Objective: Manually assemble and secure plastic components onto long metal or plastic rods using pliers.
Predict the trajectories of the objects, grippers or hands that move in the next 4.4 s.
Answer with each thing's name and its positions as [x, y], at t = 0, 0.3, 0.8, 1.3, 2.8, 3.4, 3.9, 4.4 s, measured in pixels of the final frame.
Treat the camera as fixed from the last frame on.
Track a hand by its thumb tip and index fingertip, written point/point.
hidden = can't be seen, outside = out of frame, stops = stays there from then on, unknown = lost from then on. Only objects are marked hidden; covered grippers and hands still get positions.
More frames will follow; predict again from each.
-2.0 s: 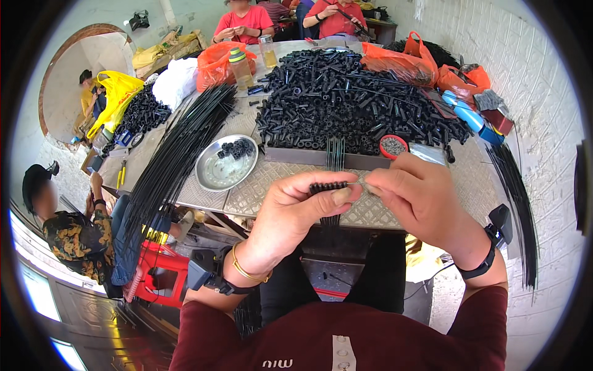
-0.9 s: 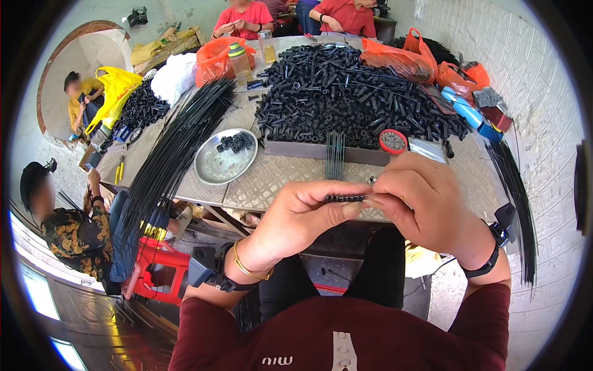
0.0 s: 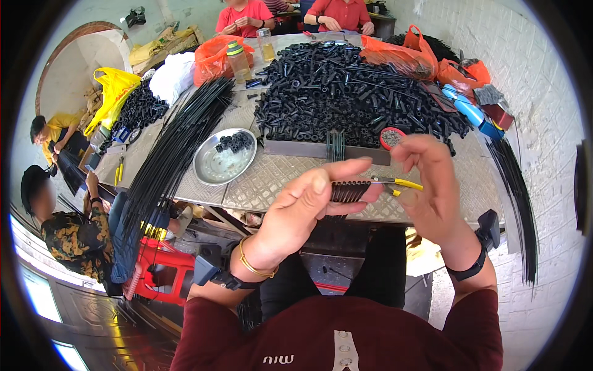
bundle of black umbrella ribs: [341, 190] [342, 183] [333, 190] [336, 186] [337, 199] hidden hidden [335, 202]
long silver wire: [357, 182] [345, 176] [319, 186] [321, 231] [363, 266] hidden hidden [346, 265]
left hand: [325, 178]/[362, 160] [296, 168]/[339, 138] [313, 244]/[324, 198] [340, 226]/[345, 188] [339, 216]/[345, 186] unknown
right hand: [389, 202]/[395, 153] [327, 222]/[318, 185] [323, 215]/[316, 198] [330, 231]/[316, 209] [438, 145]/[438, 143] [345, 116]/[345, 117] [347, 121]/[348, 120] [361, 133]/[357, 130]

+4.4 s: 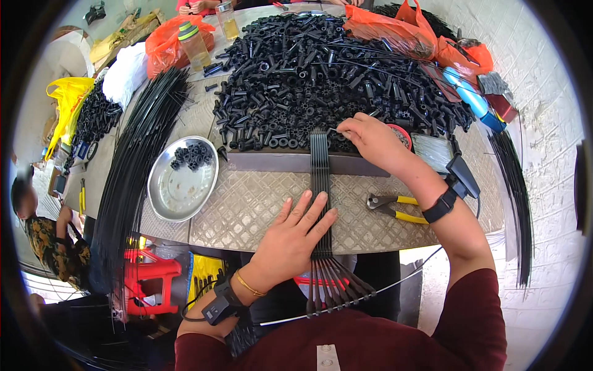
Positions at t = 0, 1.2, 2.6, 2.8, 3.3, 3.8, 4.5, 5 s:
bundle of black umbrella ribs: [322, 232] hidden hidden [321, 225] [322, 207] [320, 202] [317, 220] [313, 267]
long silver wire: [341, 307] hidden hidden [330, 276] [325, 263] [305, 247] [267, 274] outside
thin silver tie wire: [331, 131] [329, 133] [317, 132] [312, 133] [314, 131] [317, 135] [324, 138] hidden
thin silver tie wire: hidden hidden hidden hidden hidden hidden [432, 136] [327, 147]
right hand: [350, 134]/[344, 130] [345, 135]/[341, 133] [325, 129]/[327, 122] [324, 128]/[325, 119] [341, 133]/[341, 128] [435, 158]/[436, 157] [438, 145]/[437, 141] [345, 148]/[339, 144]

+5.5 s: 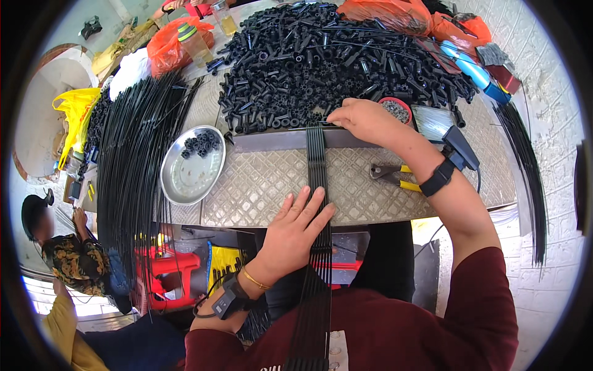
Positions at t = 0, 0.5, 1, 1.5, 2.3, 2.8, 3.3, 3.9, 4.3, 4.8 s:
bundle of black umbrella ribs: [321, 240] [321, 240] [321, 240] hidden hidden [321, 240] [323, 241] [326, 241] [322, 230] [326, 207]
long silver wire: hidden hidden hidden hidden hidden hidden hidden hidden [324, 329] [327, 283]

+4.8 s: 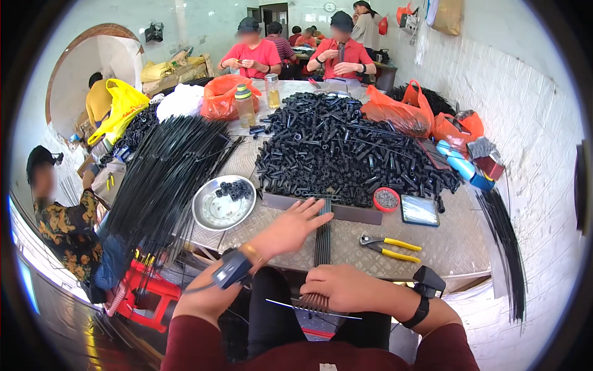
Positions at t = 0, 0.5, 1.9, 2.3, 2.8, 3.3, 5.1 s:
bundle of black umbrella ribs: [322, 257] [372, 279] [322, 268] [285, 286] [332, 280] [345, 343] [348, 320]
left hand: [301, 233]/[327, 214] [319, 228]/[326, 221] [306, 276]/[313, 262] [265, 361]/[284, 294] [337, 293]/[340, 294] [363, 298]/[364, 309] [359, 162]/[353, 155]
right hand: [315, 302]/[307, 293] [396, 294]/[394, 286] [346, 281]/[348, 269] [327, 312]/[334, 302] [370, 291]/[364, 257] [419, 353]/[411, 339] [345, 316]/[334, 316]

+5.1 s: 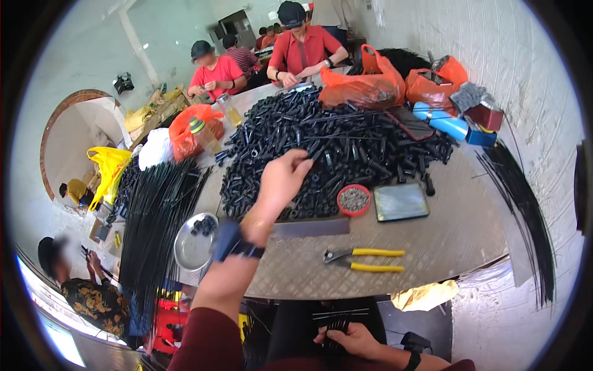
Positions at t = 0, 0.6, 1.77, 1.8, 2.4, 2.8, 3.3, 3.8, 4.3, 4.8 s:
bundle of black umbrella ribs: [335, 336] [350, 329] [314, 343] [311, 344] [303, 348] [303, 347] [303, 348] [303, 347] [299, 342] [301, 342]
thin silver tie wire: [340, 312] [360, 306] [310, 299] [307, 299] [294, 299] [290, 305] [292, 309] [290, 312] [290, 308] [291, 307]
thin silver tie wire: [340, 316] [360, 310] [311, 305] [309, 305] [298, 303] stops
long black plastic runner sleeve: hidden hidden [256, 300] [255, 300] [253, 305] [254, 314] [254, 318] [253, 309] [256, 306] [259, 304]
short black plastic notch cap: hidden [288, 144] [273, 292] [272, 294] [270, 300] [270, 307] [276, 308] [278, 308] [280, 305] [282, 304]
left hand: [310, 167]/[305, 159] [289, 154]/[292, 149] [269, 292]/[275, 290] [268, 294]/[273, 291] [267, 303]/[268, 297] [263, 310]/[272, 306] [282, 323]/[279, 302] [278, 322]/[282, 302] [279, 316]/[279, 300] [280, 317]/[279, 305]
right hand: [330, 333]/[320, 333] [343, 327]/[333, 328] [304, 330]/[305, 330] [301, 330]/[303, 330] [292, 328]/[294, 330] [292, 330]/[294, 332] [290, 334]/[295, 337] [291, 332]/[294, 334] [291, 322]/[289, 316] [290, 321]/[290, 317]

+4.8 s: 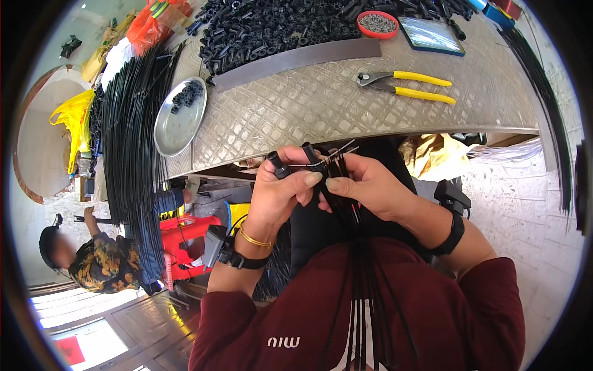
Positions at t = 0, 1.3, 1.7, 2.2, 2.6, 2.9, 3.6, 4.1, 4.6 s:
bundle of black umbrella ribs: [348, 211] [342, 216] [345, 217] [342, 217] [343, 211] [348, 214] [353, 213] [358, 203] [321, 196]
thin silver tie wire: [325, 160] [320, 157] [321, 148] [315, 155] [312, 162] [316, 164] [337, 162] [359, 146] [337, 157]
thin silver tie wire: [339, 156] [324, 162] [324, 154] [323, 157] [323, 162] [325, 167] [346, 163] stops
long black plastic runner sleeve: [278, 165] [276, 121] [291, 130] [290, 134] [285, 145] [282, 150] [304, 158] [323, 124] [301, 135]
left hand: [313, 178]/[308, 159] [275, 121]/[287, 110] [306, 130]/[299, 129] [302, 142]/[303, 132] [306, 180]/[286, 134] [308, 186]/[296, 159] [321, 204]/[325, 168] [318, 266]/[324, 196] [319, 168]/[302, 152]
right hand: [328, 181]/[323, 178] [325, 183]/[315, 176] [325, 174]/[315, 166] [323, 177]/[313, 171] [320, 184]/[311, 177] [319, 187]/[316, 187] [333, 194]/[322, 196] [343, 172]/[326, 162] [323, 183]/[317, 149]

